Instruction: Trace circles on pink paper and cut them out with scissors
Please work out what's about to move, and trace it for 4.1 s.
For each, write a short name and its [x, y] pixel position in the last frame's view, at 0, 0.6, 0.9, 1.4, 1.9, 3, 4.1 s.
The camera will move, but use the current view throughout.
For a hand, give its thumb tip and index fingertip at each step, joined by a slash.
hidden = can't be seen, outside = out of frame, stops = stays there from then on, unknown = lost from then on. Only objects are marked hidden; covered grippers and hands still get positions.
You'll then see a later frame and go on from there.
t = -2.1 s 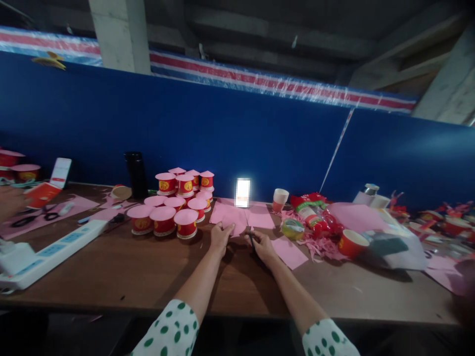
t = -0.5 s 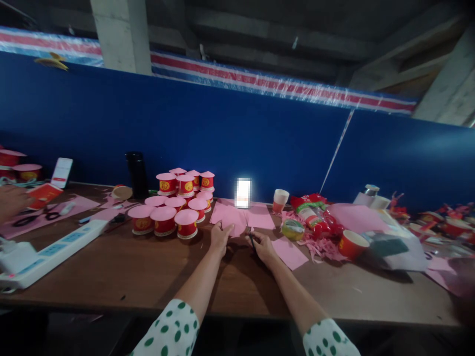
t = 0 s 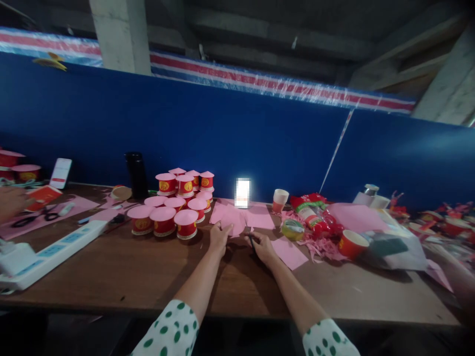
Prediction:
left hand: [233, 224]/[230, 222] [235, 225]/[232, 222] [236, 226]/[233, 221] [235, 224]/[232, 220] [234, 224]/[231, 220] [237, 224]/[234, 221] [241, 228]/[237, 227]

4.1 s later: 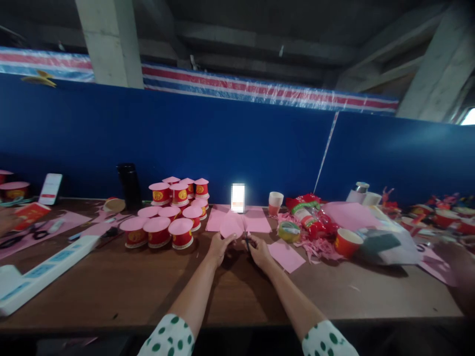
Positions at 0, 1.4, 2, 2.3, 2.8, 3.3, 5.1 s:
black-handled scissors: [247, 238] hidden [247, 240] [247, 240] [248, 235] [245, 245] [229, 244]

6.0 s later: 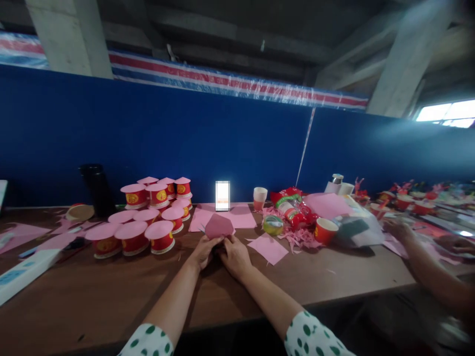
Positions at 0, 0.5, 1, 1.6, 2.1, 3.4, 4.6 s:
black-handled scissors: [218, 248] [220, 248] [223, 242] [235, 233] [238, 232] [236, 231] [234, 233]
left hand: [224, 239]/[225, 234] [224, 240]/[225, 235] [221, 234]/[220, 231] [218, 232]/[216, 230] stops
right hand: [220, 251]/[220, 243] [222, 251]/[221, 243] [226, 246]/[225, 238] [238, 236]/[234, 230] [239, 235]/[235, 228] [236, 237]/[236, 228] [233, 238]/[233, 230]

